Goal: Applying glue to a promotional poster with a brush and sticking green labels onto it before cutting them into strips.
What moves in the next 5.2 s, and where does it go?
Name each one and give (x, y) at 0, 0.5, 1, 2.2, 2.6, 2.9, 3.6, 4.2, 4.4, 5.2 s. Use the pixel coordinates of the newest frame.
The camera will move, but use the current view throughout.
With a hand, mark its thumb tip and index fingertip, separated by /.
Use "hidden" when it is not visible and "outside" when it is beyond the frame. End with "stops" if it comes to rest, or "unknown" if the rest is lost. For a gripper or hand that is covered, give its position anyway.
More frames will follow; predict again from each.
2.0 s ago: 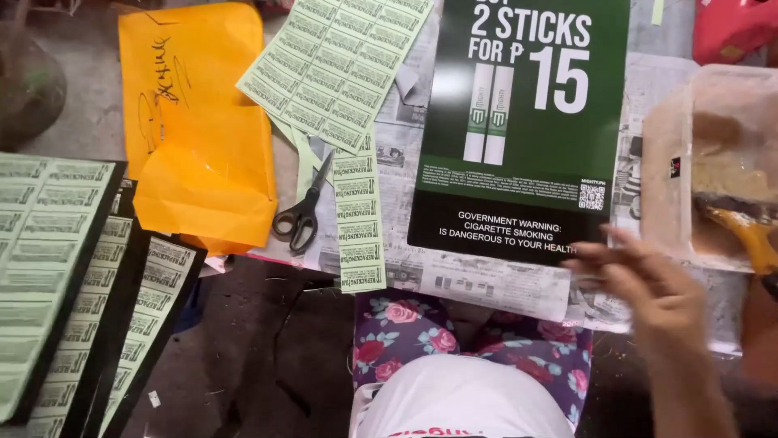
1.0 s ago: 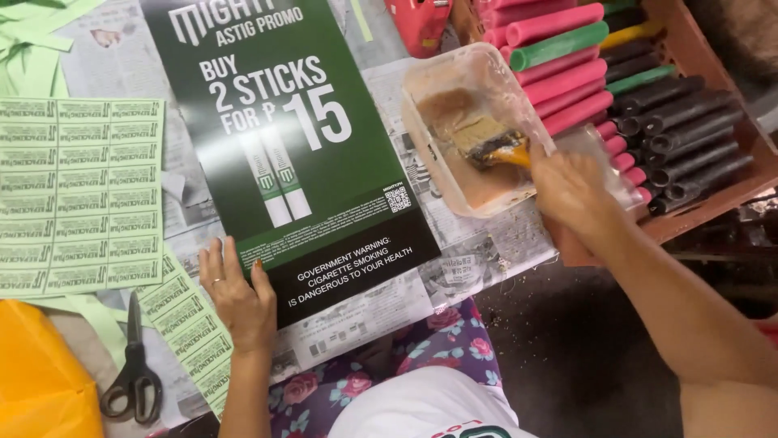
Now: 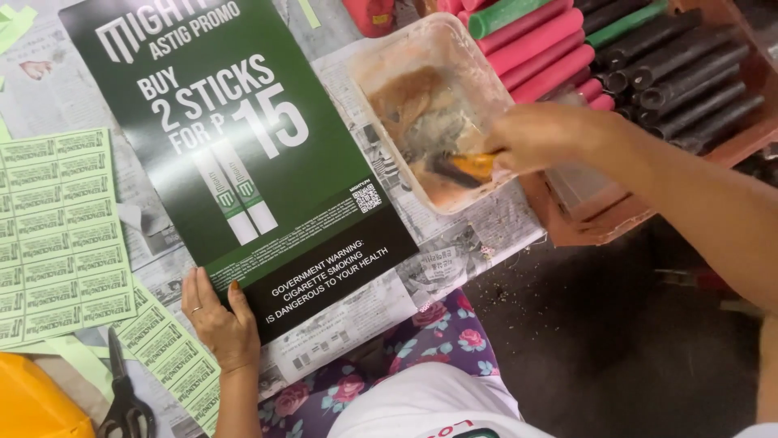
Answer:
paintbrush with orange handle: (464, 168) (451, 138) outside (230, 198) (170, 39) (115, 27) (200, 187) (156, 16) outside (218, 61)
left hand: (231, 283)/(201, 269) (233, 282)/(201, 268) (227, 287)/(197, 266) (241, 287)/(214, 259) (241, 284)/(212, 259) (248, 285)/(215, 258) (248, 284)/(218, 258) (246, 289)/(216, 265) (245, 288)/(215, 264) (238, 286)/(212, 261)
right hand: (523, 163)/(519, 170) (492, 143)/(486, 159) (467, 20)/(457, 31) (315, 180)/(270, 162) (226, 66)/(220, 52) (178, 54)/(182, 61) (288, 181)/(257, 166) (198, 42)/(198, 21) (260, 21)/(257, 7) (298, 96)/(290, 90)

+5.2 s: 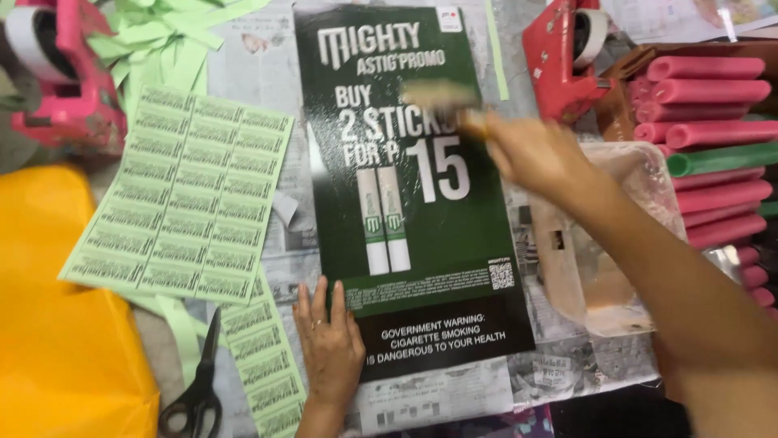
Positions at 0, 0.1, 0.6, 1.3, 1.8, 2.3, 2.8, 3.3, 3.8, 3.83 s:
paintbrush with orange handle: (457, 114) (431, 72) (466, 281) (369, 238) (407, 368) (430, 348) (488, 330) (494, 339) (509, 347) (516, 352)
left hand: (349, 315)/(338, 282) (348, 313)/(337, 283) (349, 314)/(339, 286) (367, 392)/(353, 366) (364, 409)/(350, 385) (340, 406)/(334, 389) (351, 402)/(350, 382) stops
right hand: (494, 165)/(481, 154) (455, 125)/(453, 109) (501, 306)/(488, 279) (402, 254)/(390, 233) (462, 372)/(438, 353) (482, 352)/(465, 340) (513, 347)/(507, 332) (514, 362)/(519, 370) (537, 367)/(539, 369) (545, 373)/(547, 374)

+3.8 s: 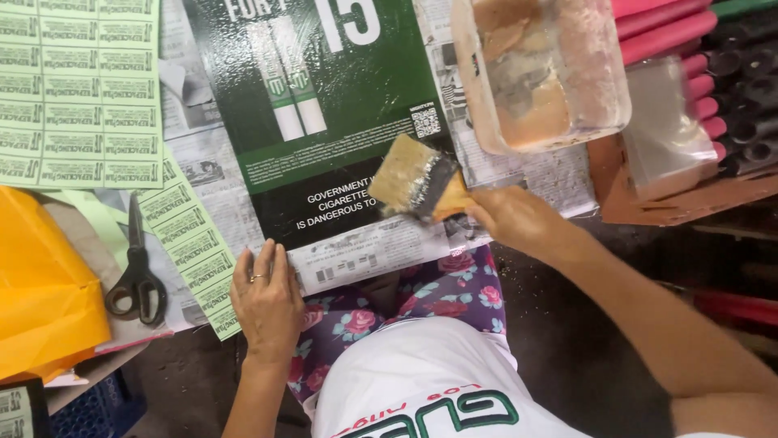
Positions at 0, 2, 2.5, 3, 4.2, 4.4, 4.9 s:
paintbrush with orange handle: (432, 186) (540, 107) (556, 106) stops
green label sheet: (70, 88) (70, 88) (75, 97) (73, 97) outside outside outside
left hand: (290, 267)/(282, 248) (154, 266)/(153, 257) (165, 169)/(146, 166) (175, 166)/(146, 151) outside outside outside
right hand: (468, 207)/(475, 211) (481, 137)/(464, 115) (345, 265)/(320, 240) (288, 252)/(263, 239) outside outside/(93, 3) outside

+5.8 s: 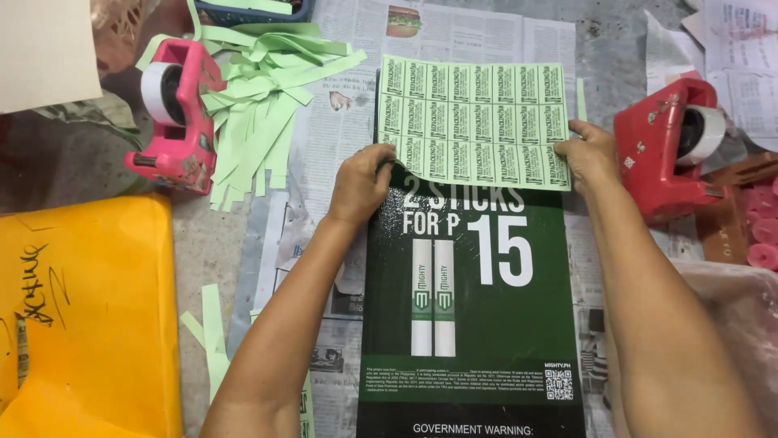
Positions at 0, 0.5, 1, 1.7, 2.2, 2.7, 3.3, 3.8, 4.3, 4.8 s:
green label sheet: (474, 122) (469, 130) (465, 131) (471, 133) (419, 348) stops
left hand: (389, 165)/(394, 158) (381, 178)/(388, 175) (416, 150)/(408, 115) (402, 192)/(390, 129) outside outside outside outside outside outside
right hand: (554, 147)/(568, 119) (547, 156)/(562, 130) (475, 130)/(497, 100) (444, 150)/(467, 107) (425, 373)/(413, 335) outside outside outside outside outside

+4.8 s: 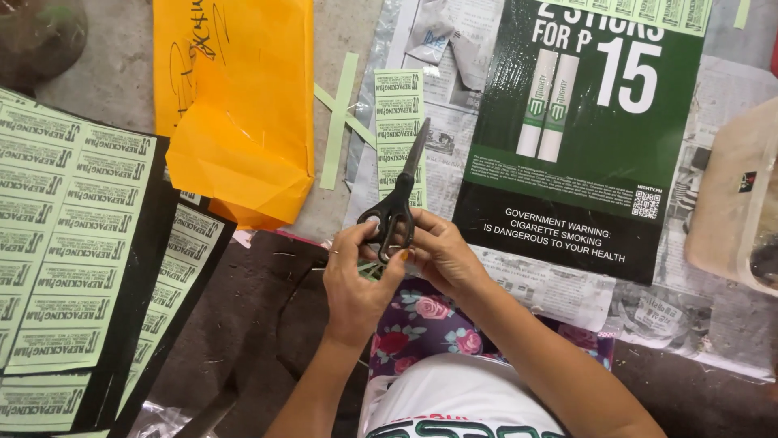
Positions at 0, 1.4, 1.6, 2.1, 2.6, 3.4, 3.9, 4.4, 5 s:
black scissors: (396, 201) (477, 233) (505, 246) (517, 252) (517, 253) (495, 265) (502, 271) (489, 275) (490, 273)
stack of green label sheets: hidden hidden hidden (198, 182) (193, 187) (279, 285) stops
left hand: (401, 254)/(372, 224) (274, 219)/(279, 212) (280, 218)/(283, 222) (269, 185)/(270, 188) (283, 184)/(279, 188) (278, 308)/(274, 298) (295, 290)/(286, 293) (303, 281)/(297, 269) (294, 279)/(295, 270)
right hand: (399, 229)/(392, 217) (460, 276)/(473, 214) (482, 289)/(495, 230) (496, 294)/(508, 239) (496, 296)/(507, 242) (483, 306)/(487, 250) (488, 315)/(490, 260) (477, 318)/(474, 272) (478, 317)/(481, 263)

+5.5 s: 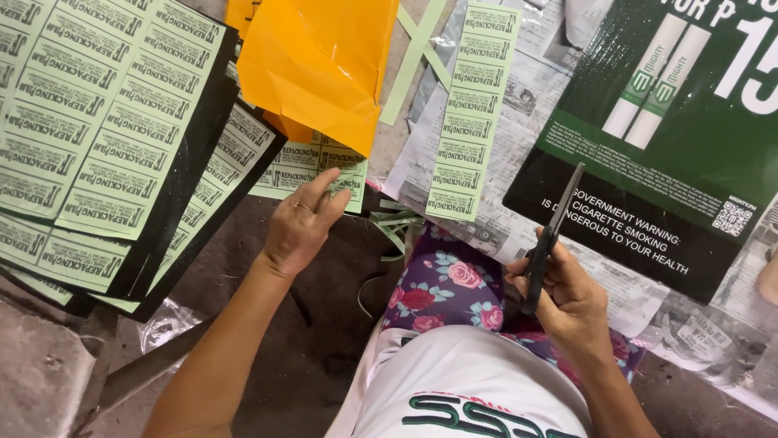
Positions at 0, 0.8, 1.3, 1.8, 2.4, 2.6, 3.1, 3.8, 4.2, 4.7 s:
black scissors: (546, 243) (548, 243) (551, 240) (547, 241) (548, 233) (546, 234) (565, 242) (564, 282) (540, 236) (526, 216)
green label sheet: (310, 173) (315, 169) (319, 173) (314, 169) (292, 205) (292, 202) (267, 274) (346, 151) (335, 99) (329, 106)
left hand: (332, 195)/(343, 195) (341, 197)/(342, 194) (284, 201)/(305, 184) (300, 189)/(301, 183) (263, 246)/(267, 247) (257, 219)/(264, 226) (237, 351)/(245, 352) (250, 218)/(251, 225) (232, 162)/(211, 217) (236, 166)/(202, 224)
right hand: (522, 283)/(539, 229) (523, 280)/(541, 228) (525, 277)/(541, 227) (526, 280)/(537, 229) (526, 275)/(539, 221) (525, 278)/(535, 226) (545, 283)/(558, 229) (566, 315)/(549, 263) (549, 280)/(520, 251) (530, 252)/(510, 209)

